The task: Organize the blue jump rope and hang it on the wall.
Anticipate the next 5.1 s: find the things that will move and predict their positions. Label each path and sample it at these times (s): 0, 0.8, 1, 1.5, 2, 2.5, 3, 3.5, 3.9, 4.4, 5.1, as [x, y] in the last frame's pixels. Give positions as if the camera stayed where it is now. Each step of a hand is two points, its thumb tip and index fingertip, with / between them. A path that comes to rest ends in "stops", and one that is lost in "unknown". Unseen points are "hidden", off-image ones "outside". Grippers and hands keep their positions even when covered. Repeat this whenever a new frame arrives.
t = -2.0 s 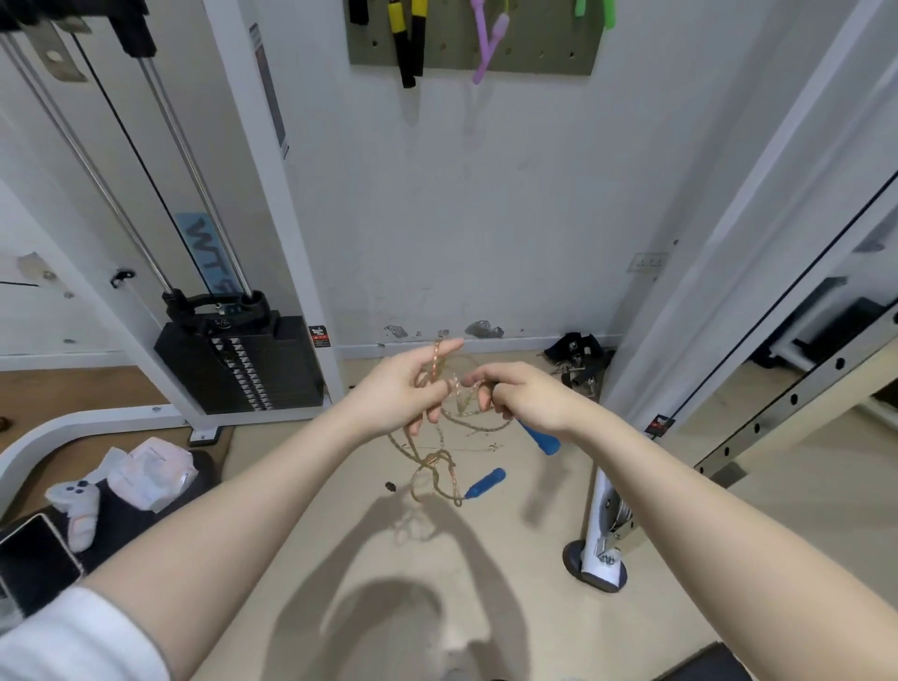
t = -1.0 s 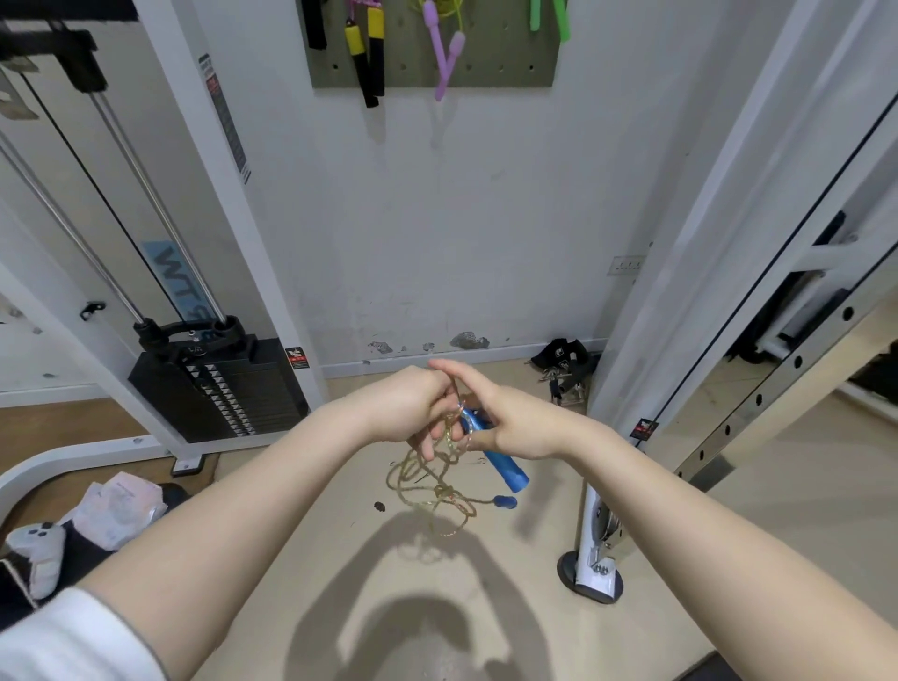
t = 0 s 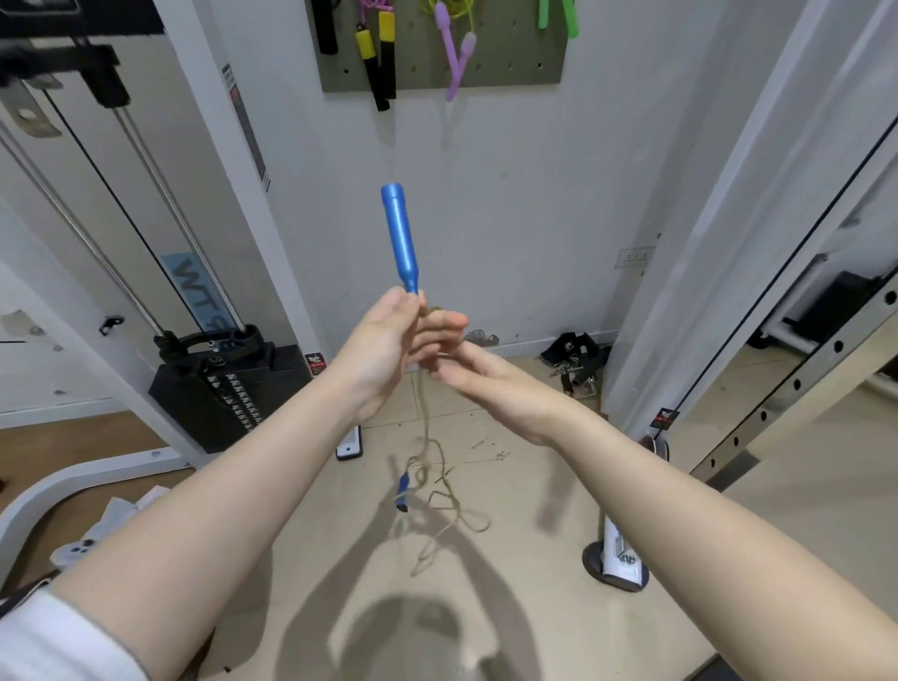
jump rope with blue handles: [422, 414] [413, 513] [364, 522] [350, 488] [361, 564] [339, 521] [300, 502] [295, 501] [305, 560] [310, 444] [245, 543]
left hand: [412, 290]/[423, 304] [342, 421]/[372, 385] [354, 426]/[339, 451] [298, 455]/[296, 499] [254, 431]/[258, 363] [235, 456]/[287, 382] [257, 467]/[312, 477] [219, 387]/[230, 330] [282, 486]/[318, 424] [226, 445]/[242, 449] [265, 436]/[298, 437]
right hand: [431, 369]/[424, 350] [354, 346]/[340, 368] [339, 381]/[352, 400] [405, 342]/[395, 353] [319, 555]/[317, 507] [341, 494]/[307, 493] [297, 397]/[326, 411] [343, 504]/[341, 511] [299, 503]/[292, 483] [428, 408]/[420, 408] [367, 489]/[385, 432]

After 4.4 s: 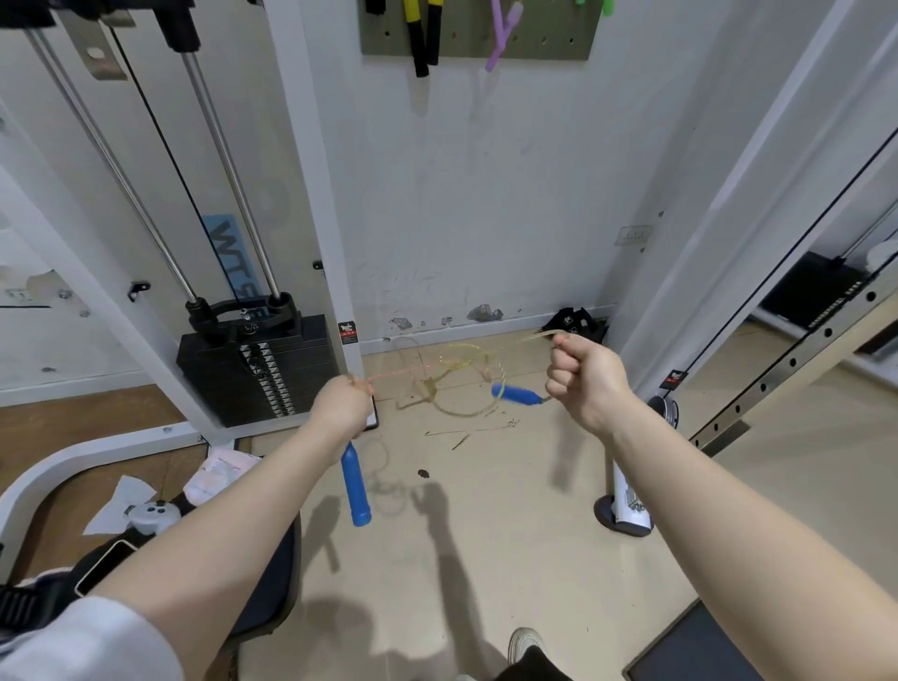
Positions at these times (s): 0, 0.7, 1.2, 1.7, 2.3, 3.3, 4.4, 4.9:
jump rope with blue handles: [446, 382] [430, 461] [391, 435] [444, 453] [473, 414] [586, 353] [628, 303] [551, 334]
left hand: [355, 388]/[372, 391] [437, 366]/[465, 367] [393, 323]/[407, 288] [436, 344]/[491, 400] [438, 335]/[455, 346] [590, 341]/[574, 338] [555, 288]/[571, 294] [493, 282]/[499, 288]
right hand: [557, 346]/[561, 344] [504, 420]/[501, 373] [456, 394]/[465, 426] [457, 326]/[463, 341] [485, 342]/[485, 356] [603, 342]/[589, 349] [708, 227]/[671, 235] [662, 308]/[699, 321]

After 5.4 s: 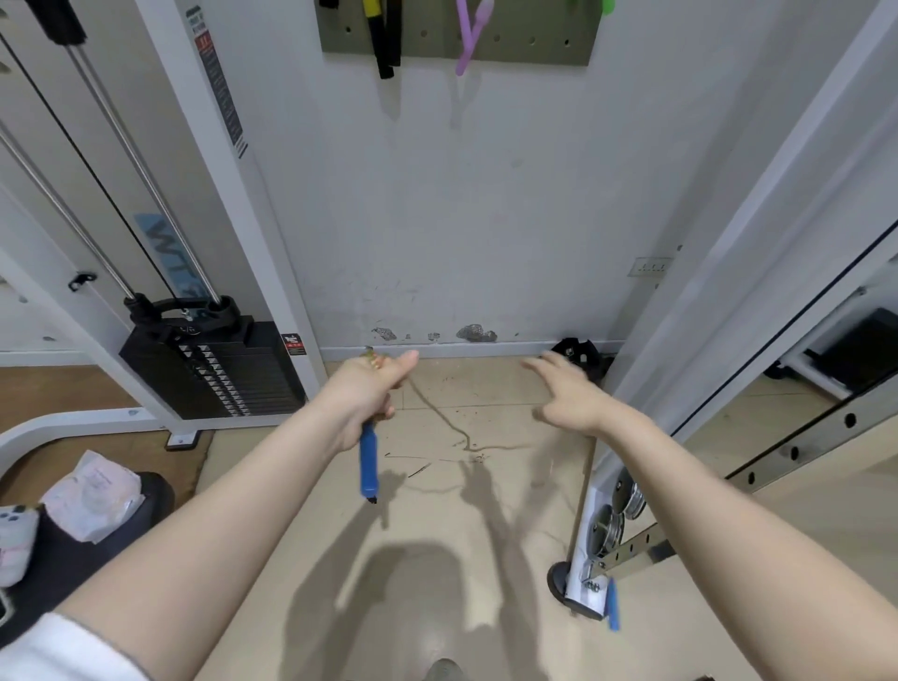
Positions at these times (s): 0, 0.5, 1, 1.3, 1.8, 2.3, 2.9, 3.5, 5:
jump rope with blue handles: [400, 414] [425, 430] [384, 414] [445, 396] [425, 382] [424, 343] [473, 345] [450, 347] [472, 134]
left hand: [416, 350]/[403, 375] [461, 367]/[495, 395] [362, 324]/[355, 316] [482, 310]/[524, 365] [447, 303]/[460, 315] [440, 264]/[447, 253] [534, 264]/[583, 311] [491, 281]/[500, 323] [511, 52]/[474, 102]
right hand: [534, 413]/[516, 368] [517, 293]/[521, 318] [437, 443]/[421, 444] [472, 334]/[480, 354] [476, 366]/[473, 370] [437, 381]/[431, 395] [491, 307]/[500, 329] [479, 307]/[495, 321] [489, 70]/[501, 46]

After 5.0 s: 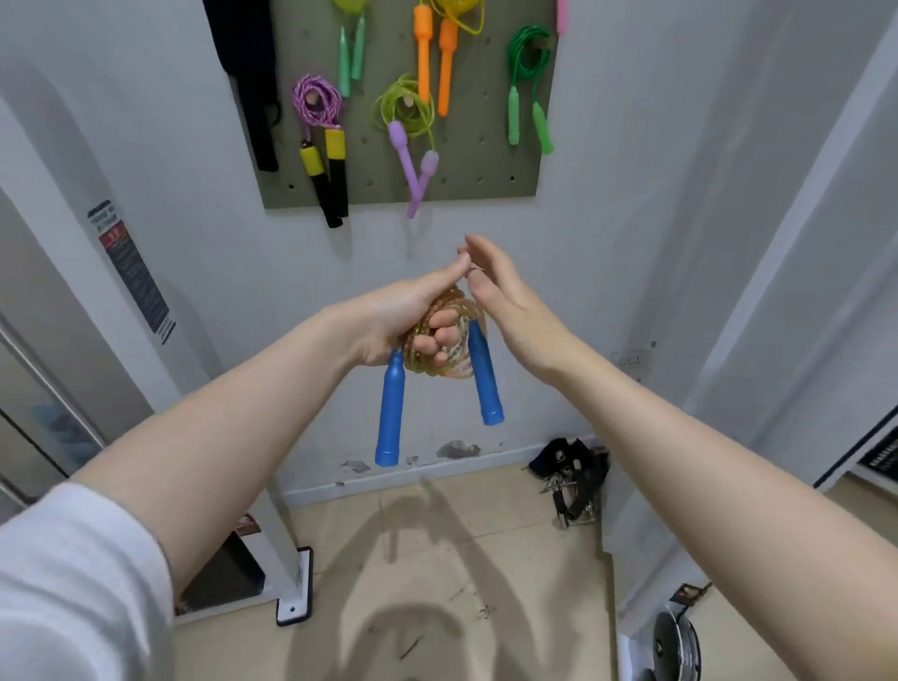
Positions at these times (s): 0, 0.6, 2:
jump rope with blue handles: [441, 344] [396, 87] outside
left hand: [475, 252]/[439, 317] [406, 6]/[403, 59] outside
right hand: [452, 277]/[461, 238] [402, 44]/[394, 40] outside

